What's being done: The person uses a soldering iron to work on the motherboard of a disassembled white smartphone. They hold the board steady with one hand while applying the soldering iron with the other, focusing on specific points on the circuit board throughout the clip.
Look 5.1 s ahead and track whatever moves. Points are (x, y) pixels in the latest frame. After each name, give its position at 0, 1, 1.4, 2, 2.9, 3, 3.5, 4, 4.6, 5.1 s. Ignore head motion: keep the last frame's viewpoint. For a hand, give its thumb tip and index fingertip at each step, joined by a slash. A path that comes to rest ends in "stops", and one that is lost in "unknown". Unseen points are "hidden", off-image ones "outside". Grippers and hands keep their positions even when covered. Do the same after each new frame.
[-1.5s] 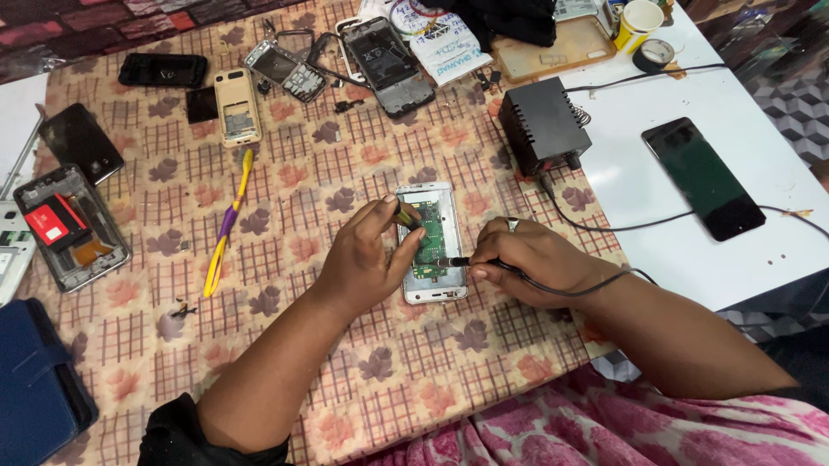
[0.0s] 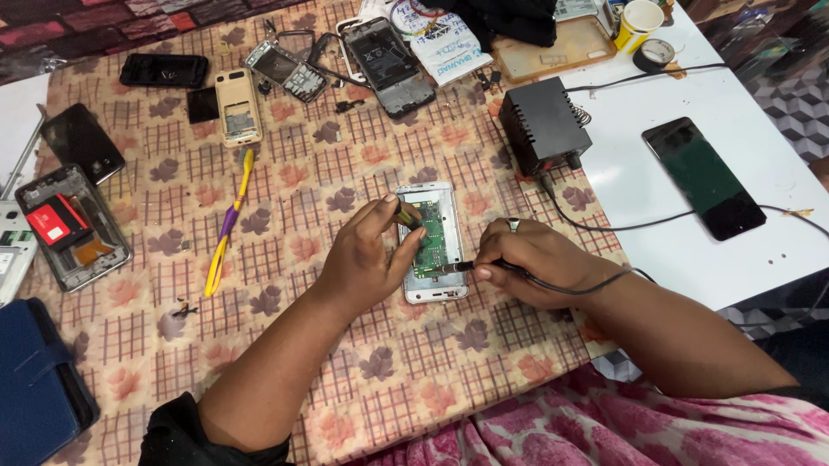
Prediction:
black corded soldering iron: (479, 264) (481, 266) (481, 265) (483, 266) (483, 269) (482, 272) (483, 276) (466, 295) (474, 283) (476, 261)
right hand: (480, 278)/(486, 267) (482, 278)/(490, 269) (483, 279)/(491, 270) (484, 277)/(493, 271) (481, 281)/(492, 272) (480, 283)/(490, 274) (476, 289)/(488, 276) (482, 319)/(478, 303) (466, 306)/(481, 283) (476, 270)/(488, 260)

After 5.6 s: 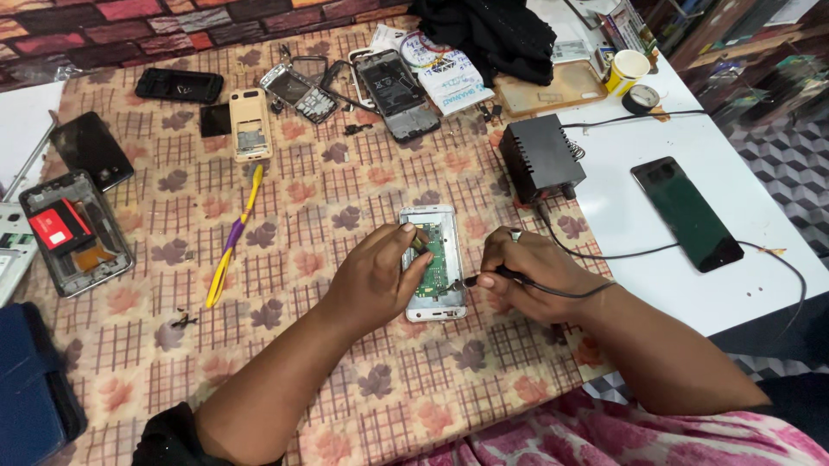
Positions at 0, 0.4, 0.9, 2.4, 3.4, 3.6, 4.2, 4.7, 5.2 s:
right hand: (483, 281)/(493, 274) (483, 286)/(500, 278) (482, 288)/(498, 279) (480, 288)/(496, 280) (485, 275)/(503, 268) (483, 276)/(498, 265) (481, 299)/(496, 276) (479, 285)/(487, 267) (483, 281)/(495, 273)

